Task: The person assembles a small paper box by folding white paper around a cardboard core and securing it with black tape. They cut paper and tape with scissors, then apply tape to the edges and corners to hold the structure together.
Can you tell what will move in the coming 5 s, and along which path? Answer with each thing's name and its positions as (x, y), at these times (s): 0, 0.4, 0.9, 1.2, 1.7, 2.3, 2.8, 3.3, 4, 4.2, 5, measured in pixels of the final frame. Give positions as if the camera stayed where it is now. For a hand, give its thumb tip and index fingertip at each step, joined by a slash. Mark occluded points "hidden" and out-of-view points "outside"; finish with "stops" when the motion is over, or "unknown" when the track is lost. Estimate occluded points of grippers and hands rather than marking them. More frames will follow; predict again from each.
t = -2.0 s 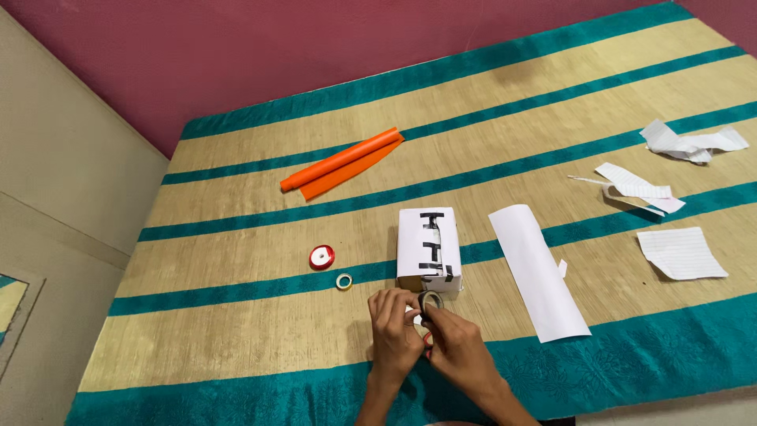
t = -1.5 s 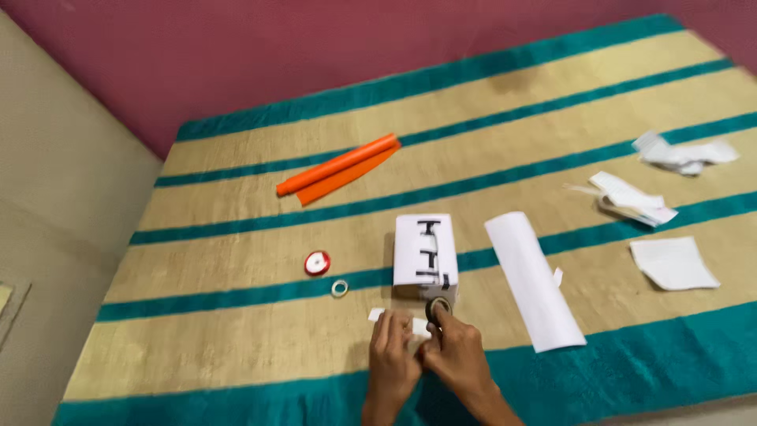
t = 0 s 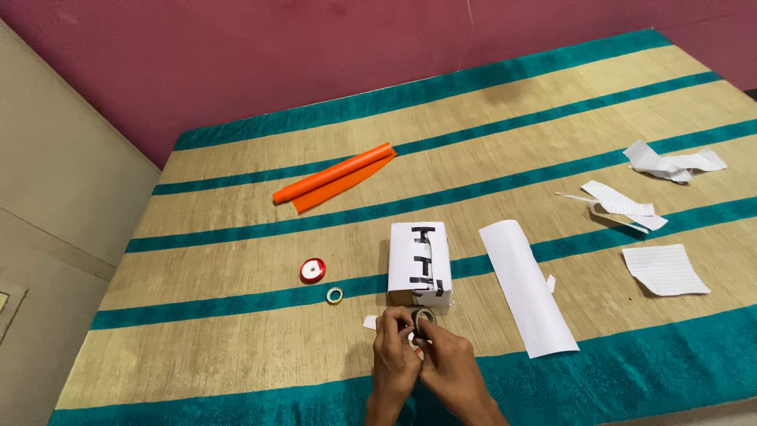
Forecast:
black tape roll: (423, 321) (426, 317) (424, 320) (421, 320) (445, 311) (427, 316) stops
right hand: (420, 345)/(416, 323) (423, 337)/(421, 312) (420, 344)/(416, 321) (418, 346)/(416, 322) (433, 330)/(435, 308) (430, 338)/(424, 318) (430, 344)/(418, 329) (429, 337)/(419, 322) (427, 342)/(418, 324) (428, 340)/(420, 328) (422, 335)/(418, 324)

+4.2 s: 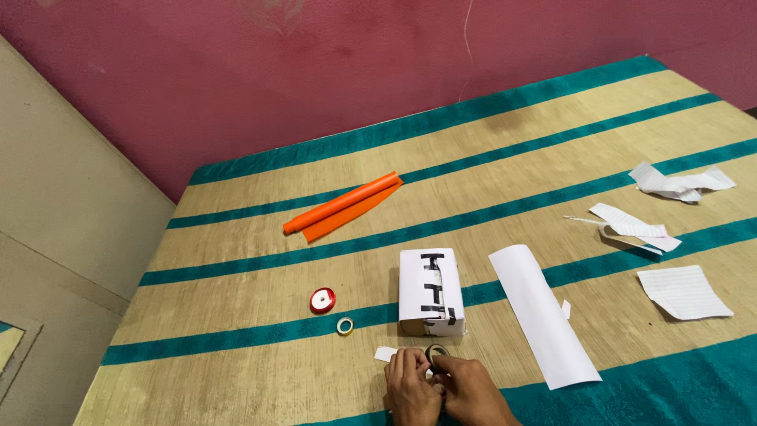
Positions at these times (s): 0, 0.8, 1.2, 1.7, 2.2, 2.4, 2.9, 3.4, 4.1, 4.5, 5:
black tape roll: (436, 355) (437, 354) (437, 353) (443, 359) (438, 351) (440, 352) (450, 353) (468, 334) (458, 328) (460, 322) (453, 309)
left hand: (425, 370)/(422, 361) (428, 366)/(429, 350) (426, 364)/(425, 357) (440, 368)/(432, 360) (431, 366)/(430, 353) (433, 366)/(432, 357) (439, 359)/(434, 356) (438, 341)/(435, 333) (444, 316)/(448, 303) (451, 322)/(449, 300) (433, 304)/(442, 283)
right hand: (443, 380)/(434, 366) (437, 374)/(432, 361) (437, 374)/(430, 358) (445, 375)/(440, 359) (444, 373)/(438, 352) (447, 372)/(439, 353) (451, 376)/(444, 363) (470, 347)/(465, 332) (474, 348)/(453, 334) (475, 336)/(465, 345) (471, 326)/(457, 317)

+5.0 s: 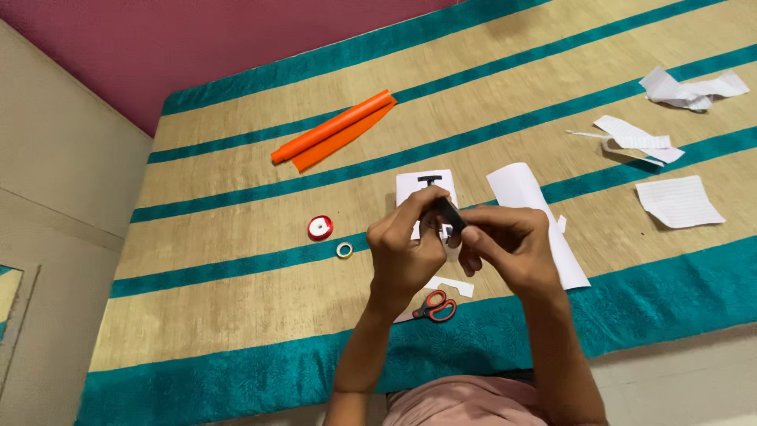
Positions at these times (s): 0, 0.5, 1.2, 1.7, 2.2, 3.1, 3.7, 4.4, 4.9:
black tape roll: (451, 217) (436, 229) (429, 225) (422, 229) (431, 224) (435, 225) (427, 223) (442, 209) (450, 200)
left hand: (431, 213)/(439, 191) (433, 217)/(433, 202) (425, 218)/(420, 194) (419, 218)/(423, 203) (428, 226)/(419, 194) (435, 214)/(447, 211) (426, 207)/(437, 202) (430, 210)/(447, 179) (427, 216)/(430, 205)
right hand: (467, 231)/(454, 225) (459, 252)/(440, 230) (442, 238)/(433, 234) (433, 250)/(423, 236) (440, 243)/(434, 233) (445, 245)/(437, 231) (440, 245)/(434, 229) (443, 234)/(442, 206) (444, 222)/(453, 206)

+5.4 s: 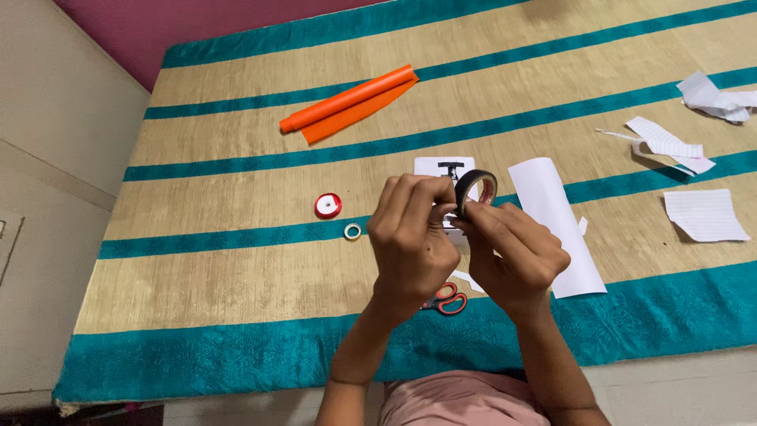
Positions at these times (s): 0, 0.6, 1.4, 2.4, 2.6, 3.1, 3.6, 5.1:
black tape roll: (475, 192) (474, 199) (458, 215) (457, 218) (461, 220) (454, 213) (444, 217) (436, 217)
left hand: (442, 204)/(448, 195) (451, 222)/(458, 200) (435, 220)/(415, 193) (423, 213)/(395, 202) (425, 211)/(397, 200) (405, 213)/(381, 201) (400, 213)/(377, 203) (403, 198)/(374, 190)
right hand: (465, 210)/(470, 200) (461, 222)/(473, 206) (455, 236)/(464, 214) (448, 232)/(456, 214) (446, 230)/(459, 220) (446, 227)/(451, 227) (434, 239)/(440, 233) (439, 238)/(440, 218)

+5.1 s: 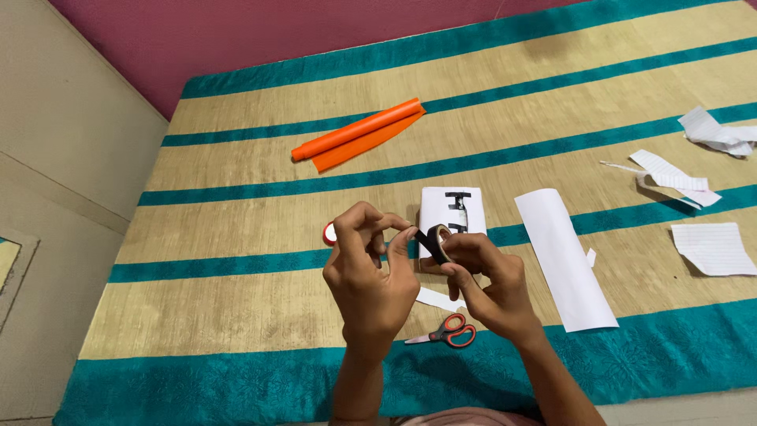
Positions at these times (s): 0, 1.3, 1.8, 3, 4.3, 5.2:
black tape roll: (440, 244) (414, 246) (416, 251) hidden (419, 318) (419, 318)
red and black scissors: (445, 334) (440, 344) (446, 339) (460, 264) (438, 379) (438, 379)
paper-covered cardboard box: (453, 224) (453, 224) (453, 224) (453, 224) (453, 224) (482, 239)
long white paper sheet: (564, 259) (564, 259) (564, 259) (564, 259) (571, 268) (578, 274)
small piece of black tape: hidden hidden hidden hidden (408, 164) (428, 183)
left hand: (408, 226)/(380, 219) (400, 230)/(379, 186) (409, 233)/(382, 186) (420, 247)/(426, 196) (437, 223)/(397, 161) (440, 199)/(421, 168)
right hand: (443, 264)/(445, 244) (470, 355)/(446, 329) (459, 347)/(457, 332) (476, 287)/(472, 252) (553, 310)/(595, 265) (472, 272)/(491, 237)

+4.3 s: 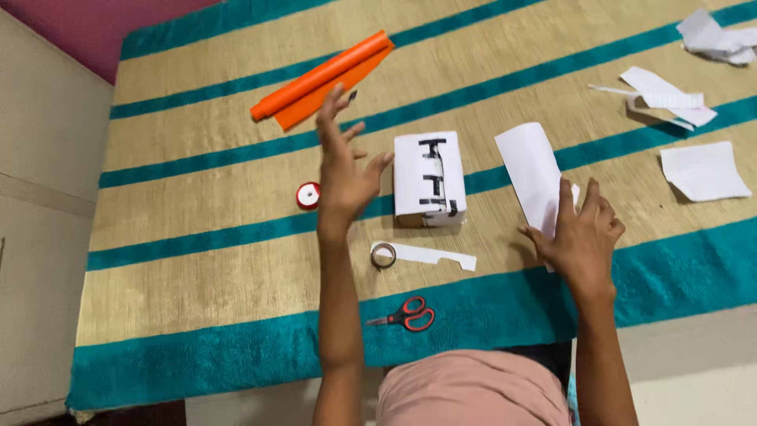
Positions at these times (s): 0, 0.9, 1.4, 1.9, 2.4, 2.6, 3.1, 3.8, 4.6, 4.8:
red and black scissors: (405, 316) (405, 316) (405, 316) (405, 316) (405, 316) (405, 316) (405, 316) (405, 316) (395, 318) (387, 322)
paper-covered cardboard box: (428, 179) (429, 167) (427, 194) (438, 168) stops
long white paper sheet: (538, 189) (541, 196) (541, 196) (541, 190) (558, 180) (503, 249) (485, 177) (482, 152) (421, 180) (393, 212)
small piece of black tape: (352, 96) (387, 114) (400, 121) (383, 114) (374, 91) (420, 113) (367, 136) (336, 172) (312, 200) (292, 250)
left hand: (394, 158)/(339, 93) (407, 129)/(384, 97) (395, 125)/(391, 105) (392, 138)/(363, 105) (409, 153)/(352, 103) (434, 236)/(359, 137) (416, 191)/(338, 136) (415, 164)/(362, 115) (356, 227)/(294, 203) (339, 268)/(274, 251)
right hand: (524, 232)/(566, 183) (443, 204)/(460, 166) (458, 161)/(462, 148) (525, 222)/(570, 173) (554, 234)/(571, 185) (533, 254)/(528, 221) (507, 151)/(502, 132) (477, 198)/(441, 181) (432, 326)/(410, 311) (422, 346)/(404, 321)

